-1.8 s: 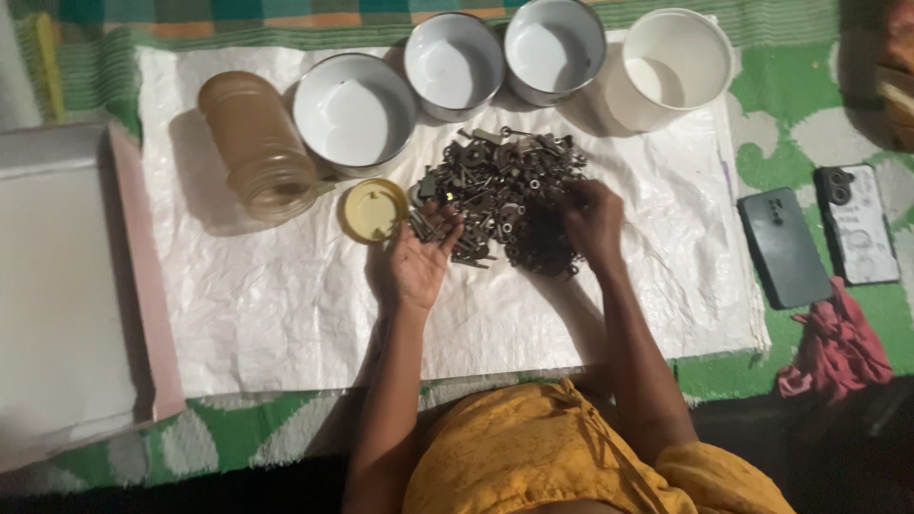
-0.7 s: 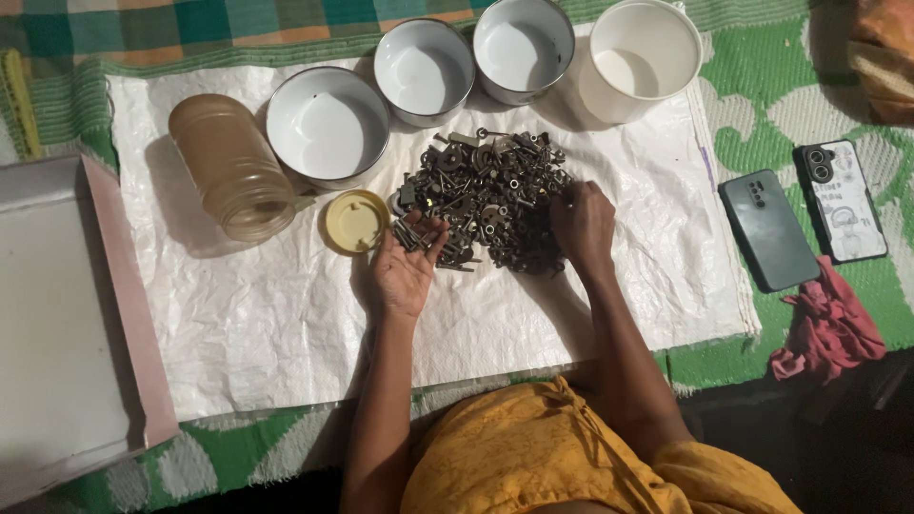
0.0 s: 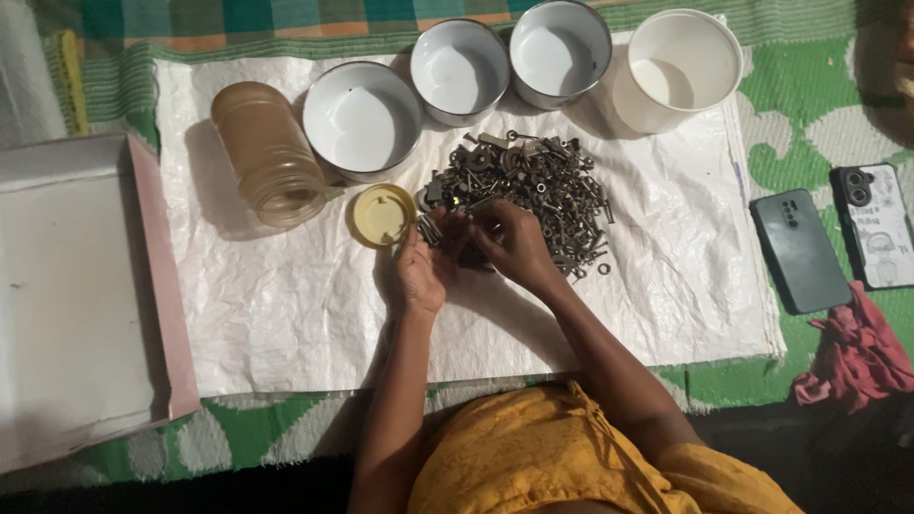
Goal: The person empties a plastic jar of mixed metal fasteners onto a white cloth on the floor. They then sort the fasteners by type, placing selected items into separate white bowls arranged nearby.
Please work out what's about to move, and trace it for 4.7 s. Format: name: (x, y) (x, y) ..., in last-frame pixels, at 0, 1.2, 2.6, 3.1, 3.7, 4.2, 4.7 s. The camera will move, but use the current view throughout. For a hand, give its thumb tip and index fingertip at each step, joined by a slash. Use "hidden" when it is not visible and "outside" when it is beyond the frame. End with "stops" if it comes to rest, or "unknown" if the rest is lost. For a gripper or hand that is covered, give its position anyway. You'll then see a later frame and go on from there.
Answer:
left hand: (410, 225)/(441, 211) (399, 231)/(403, 216) (402, 222)/(435, 207) (402, 225)/(436, 211) (400, 225)/(434, 211) (399, 224)/(434, 212) (401, 224)/(425, 207)
right hand: (476, 230)/(478, 216) (453, 235)/(448, 225) (465, 218)/(472, 204) (493, 208)/(483, 199) (495, 197)/(490, 189) (492, 198)/(491, 188) (471, 222)/(466, 211)

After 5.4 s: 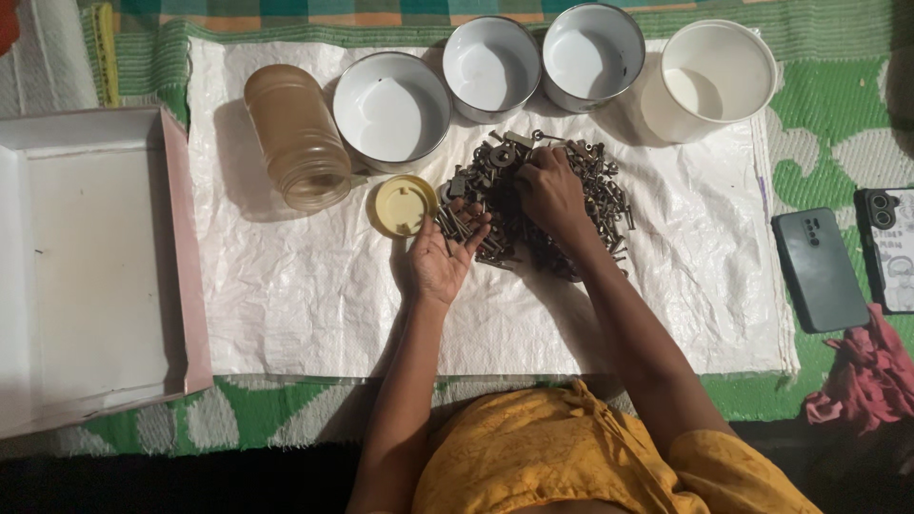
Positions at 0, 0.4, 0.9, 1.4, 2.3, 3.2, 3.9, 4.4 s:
bunch of dark metal bolts: (454, 221) (453, 224) (454, 225) (453, 228) (455, 226) (452, 226) (434, 239) (445, 232)
left hand: (425, 215)/(459, 203) (424, 214)/(458, 203) (426, 214)/(458, 202) (424, 217)/(456, 204) (432, 215)/(459, 205) (431, 215)/(455, 204) (415, 222)/(442, 209) (424, 221)/(429, 207)
right hand: (519, 183)/(519, 175) (514, 190)/(519, 179) (529, 232)/(536, 224) (537, 227)/(540, 223) (627, 219)/(632, 218) (616, 207)/(612, 210) (478, 213)/(480, 211) (495, 226)/(493, 212)

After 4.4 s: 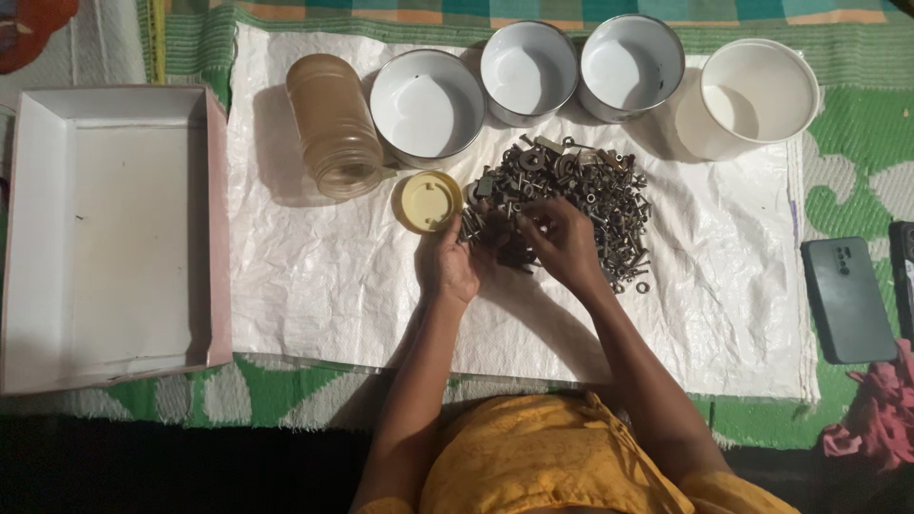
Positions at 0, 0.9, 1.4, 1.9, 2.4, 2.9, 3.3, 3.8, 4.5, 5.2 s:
bunch of dark metal bolts: (473, 226) (432, 110) (438, 86) (428, 84) (422, 81) (430, 88) (432, 90) (445, 98) stops
left hand: (452, 212)/(458, 200) (412, 76)/(429, 97) (423, 49)/(432, 67) (435, 71)/(430, 72) (425, 95)/(418, 78) (425, 105)/(429, 90) (434, 111)/(433, 89) (439, 90)/(417, 36) (503, 222)/(500, 213) (522, 241)/(517, 225)
right hand: (523, 223)/(522, 208) (514, 273)/(513, 266) (506, 273)/(509, 262) (507, 273)/(507, 261) (506, 269)/(506, 261) (509, 268)/(508, 259) (510, 269)/(509, 261) (513, 267)/(512, 258) (556, 249)/(552, 245) (655, 214)/(662, 199)

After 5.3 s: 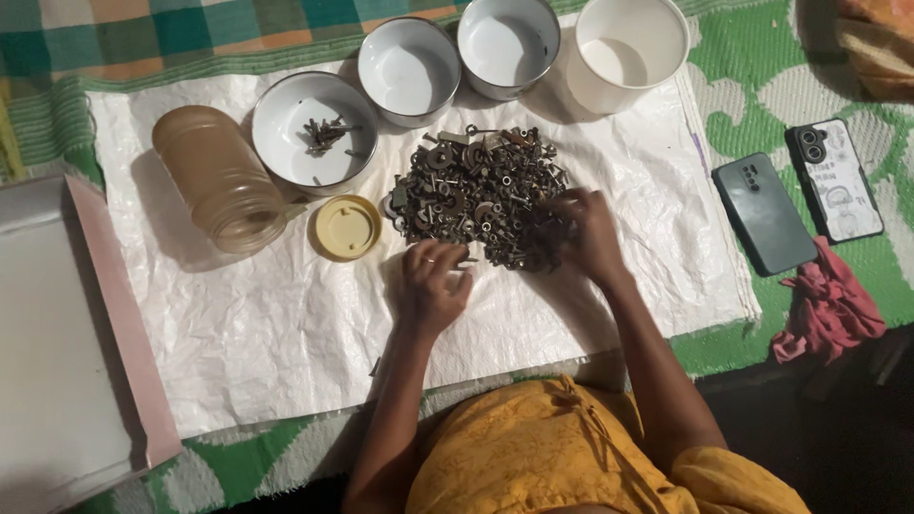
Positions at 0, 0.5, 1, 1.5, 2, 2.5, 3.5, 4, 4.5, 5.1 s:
small bunch of long metal bolts: hidden hidden hidden hidden hidden hidden (409, 250) (410, 248) (409, 245) (392, 241)
left hand: (469, 267)/(462, 249) (478, 275)/(476, 255) (478, 273)/(474, 254) (474, 272)/(472, 253) (472, 271)/(470, 254) (449, 244)/(448, 241) (376, 240)/(404, 222) (373, 236)/(406, 218) (371, 235)/(407, 216) (370, 232)/(396, 213)
right hand: (547, 233)/(543, 207) (523, 258)/(518, 246) (574, 216)/(576, 206) (567, 174)/(563, 170) (584, 189)/(589, 176) (533, 216)/(535, 217) (486, 238)/(486, 224) (533, 237)/(531, 226) (478, 215)/(473, 215) (450, 269)/(443, 254)

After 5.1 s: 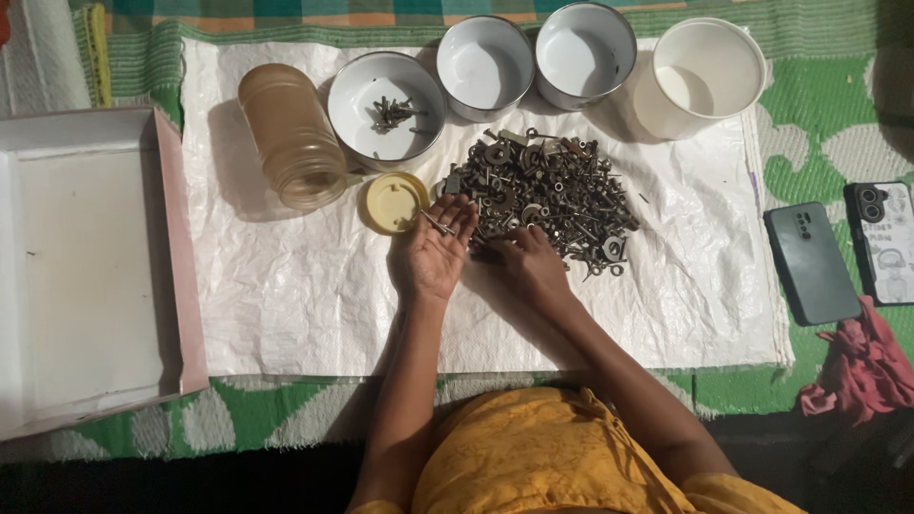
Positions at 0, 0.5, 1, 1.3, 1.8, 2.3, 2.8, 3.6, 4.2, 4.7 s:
left hand: (419, 212)/(448, 198) (416, 212)/(443, 199) (415, 210)/(443, 198) (415, 211)/(445, 198) (412, 209)/(449, 193) (410, 210)/(443, 196) (403, 210)/(442, 191) (391, 210)/(439, 184) (389, 212)/(435, 187) (401, 207)/(439, 184)
right hand: (492, 259)/(488, 244) (520, 196)/(510, 195) (520, 223)/(512, 207) (523, 224)/(514, 213) (471, 224)/(470, 219) (495, 177)/(501, 175) (505, 156)/(502, 163) (522, 203)/(521, 195) (484, 205)/(481, 201) (471, 209)/(464, 194)

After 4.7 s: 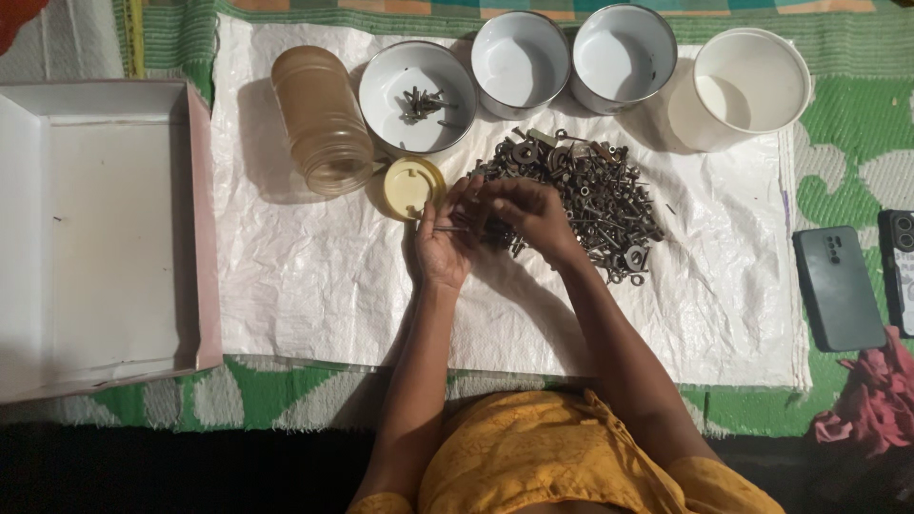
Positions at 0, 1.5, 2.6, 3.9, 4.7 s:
right hand: (497, 206)/(490, 190) (481, 225)/(471, 206) (579, 166)/(584, 159) (611, 210)/(606, 196) (548, 234)/(545, 217)

